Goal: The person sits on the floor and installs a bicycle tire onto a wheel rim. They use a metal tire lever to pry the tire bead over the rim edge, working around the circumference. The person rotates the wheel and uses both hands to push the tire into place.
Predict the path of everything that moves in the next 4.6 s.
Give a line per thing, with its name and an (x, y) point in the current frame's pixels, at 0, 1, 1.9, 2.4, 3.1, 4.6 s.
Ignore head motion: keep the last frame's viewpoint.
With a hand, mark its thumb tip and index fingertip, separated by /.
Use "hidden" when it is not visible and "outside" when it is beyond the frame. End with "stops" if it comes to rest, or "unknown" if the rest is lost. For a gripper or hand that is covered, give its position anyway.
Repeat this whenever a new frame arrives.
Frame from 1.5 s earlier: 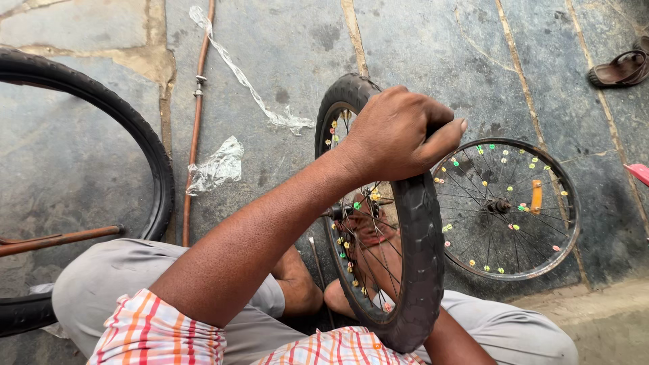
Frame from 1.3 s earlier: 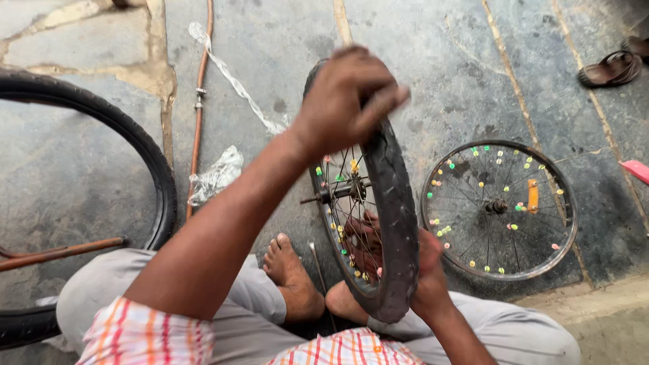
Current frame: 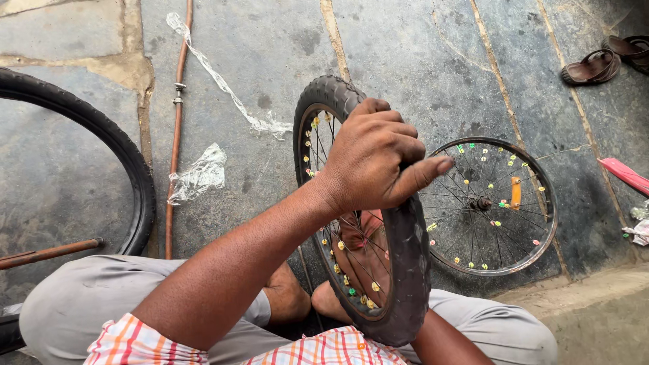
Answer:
bicycle wheel with black tire: (362, 209) (350, 210) (356, 206) (354, 205) (350, 201) (363, 261)
reddish-brown rag: (357, 225) (346, 233) (349, 222) (347, 225) (393, 217) hidden
left hand: (450, 169)/(404, 177) (418, 159)/(383, 163) (442, 171)/(396, 172) (421, 145)/(386, 152) (371, 92)/(346, 120) (412, 179)/(390, 188)
right hand: (358, 266)/(353, 246) (351, 255)/(347, 233) (355, 260)/(352, 235) (351, 250)/(348, 224) (396, 220)/(396, 193) (318, 221)/(310, 197)

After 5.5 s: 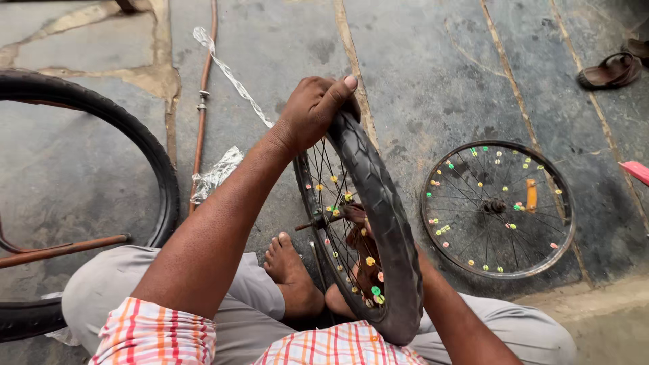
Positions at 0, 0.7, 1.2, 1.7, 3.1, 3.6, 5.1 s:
bicycle wheel with black tire: (355, 215) (368, 229) (370, 236) (359, 188) (363, 188) (375, 194) (371, 193)
reddish-brown rag: (365, 248) (367, 237) (361, 220) (356, 204) (375, 238) (363, 207) (359, 215)
left hand: (348, 77)/(348, 109) (384, 103)/(371, 127) (403, 143)/(393, 167) (379, 66)/(362, 99) (375, 48)/(367, 85) (414, 65)/(394, 98) (399, 60)/(387, 96)
right hand: (381, 242)/(374, 224) (334, 218)/(327, 203) (321, 202)/(317, 188) (345, 238)/(343, 225) (387, 212)/(380, 203) (359, 244)/(356, 225) (359, 235)/(356, 216)

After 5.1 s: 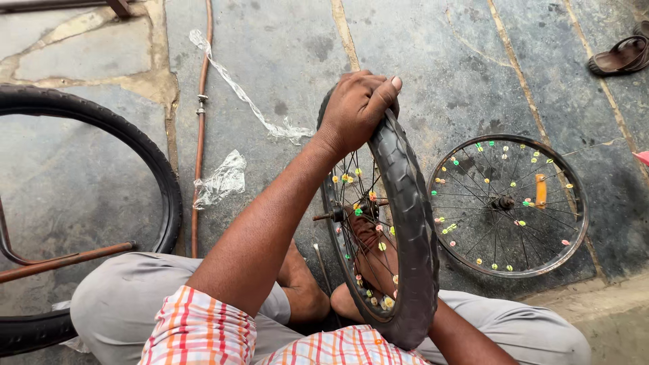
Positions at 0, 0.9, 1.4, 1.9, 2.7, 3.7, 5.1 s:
bicycle wheel with black tire: (377, 211) (378, 204) (378, 204) (377, 205) (374, 198) (387, 212) (371, 181)
reddish-brown rag: (365, 231) (378, 254) (367, 226) (362, 220) (373, 242) (369, 232) (424, 238)
left hand: (398, 78)/(387, 111) (402, 73)/(389, 107) (411, 84)/(389, 117) (400, 69)/(390, 107) (391, 59)/(377, 100) (407, 78)/(394, 113) (312, 33)/(329, 79)
right hand: (366, 252)/(362, 232) (380, 251)/(373, 238) (370, 252)/(363, 235) (368, 255)/(360, 235) (377, 225)/(369, 207) (365, 260)/(356, 241) (445, 240)/(440, 232)

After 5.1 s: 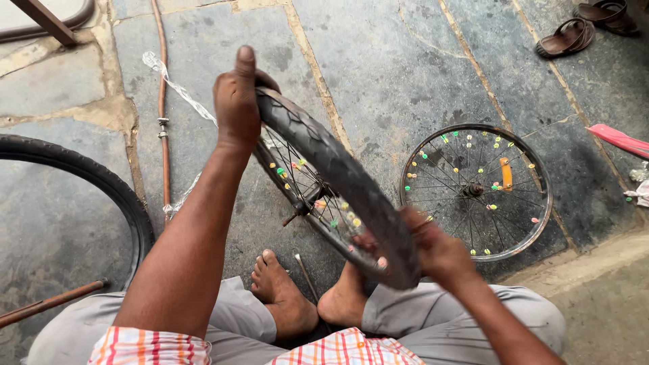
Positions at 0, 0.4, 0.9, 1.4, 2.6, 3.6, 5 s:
bicycle wheel with black tire: (333, 188) (343, 159) (397, 172) (424, 176) (392, 157) (505, 224) outside
reddish-brown rag: (396, 235) (433, 222) (392, 229) (419, 226) outside outside outside
left hand: (250, 47)/(278, 89) (351, 130)/(321, 112) (436, 190)/(412, 155) (350, 182)/(345, 160) (331, 156)/(306, 126) (553, 242)/(590, 207) (425, 209)/(411, 206)
right hand: (416, 235)/(411, 227) (418, 208)/(423, 199) (383, 194)/(393, 190) (410, 192)/(410, 194) (628, 344)/(630, 340) outside (525, 355)/(556, 346)

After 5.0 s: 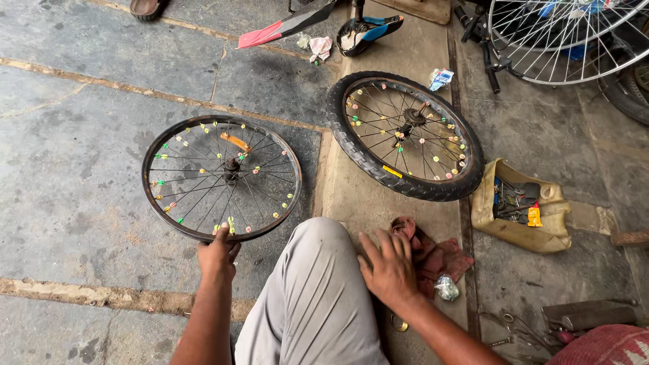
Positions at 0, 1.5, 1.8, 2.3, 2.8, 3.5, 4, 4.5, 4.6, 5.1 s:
spoked wheel rim with orange reflector: (224, 176) (97, 335) (73, 362) outside outside outside (27, 364) outside outside outside
reddish-brown rag: (434, 259) (434, 259) (417, 239) hidden hidden hidden outside stops
left hand: (224, 224)/(216, 231) outside outside outside unknown
right hand: (362, 255)/(366, 229) (395, 211)/(401, 183) (411, 229)/(418, 223) (217, 351)/(201, 335) outside outside/(32, 306) (20, 349)/(52, 333) outside outside outside

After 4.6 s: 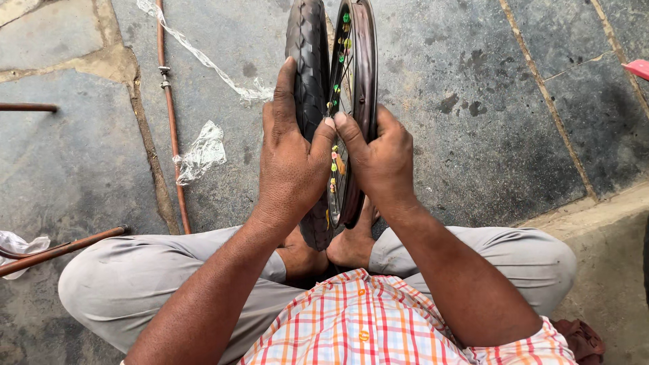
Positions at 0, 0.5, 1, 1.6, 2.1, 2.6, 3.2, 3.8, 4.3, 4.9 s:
spoked wheel rim with orange reflector: (351, 117) (335, 115) (325, 139) (337, 178) (344, 175) (343, 144) (328, 143) (332, 145) (330, 133) (298, 154)
black bicycle tire with yellow label: (307, 122) (305, 123) (298, 129) (323, 150) (336, 143) (344, 116) (305, 107) (339, 117) (334, 105) (290, 166)
left hand: (325, 124)/(280, 64) (316, 131)/(278, 77) (293, 158)/(253, 81) (294, 202)/(305, 132) (297, 176)/(303, 124) (297, 119)/(313, 77) (298, 122)/(316, 69) (308, 139)/(325, 80) (308, 103)/(329, 58) (209, 115)/(222, 137)
right hand: (345, 113)/(356, 126) (335, 103)/(328, 128) (278, 180)/(281, 161) (396, 184)/(362, 137) (381, 176)/(371, 123) (377, 140)/(381, 97) (357, 171)/(350, 86) (364, 155)/(371, 95) (362, 129)/(375, 62) (305, 220)/(312, 163)

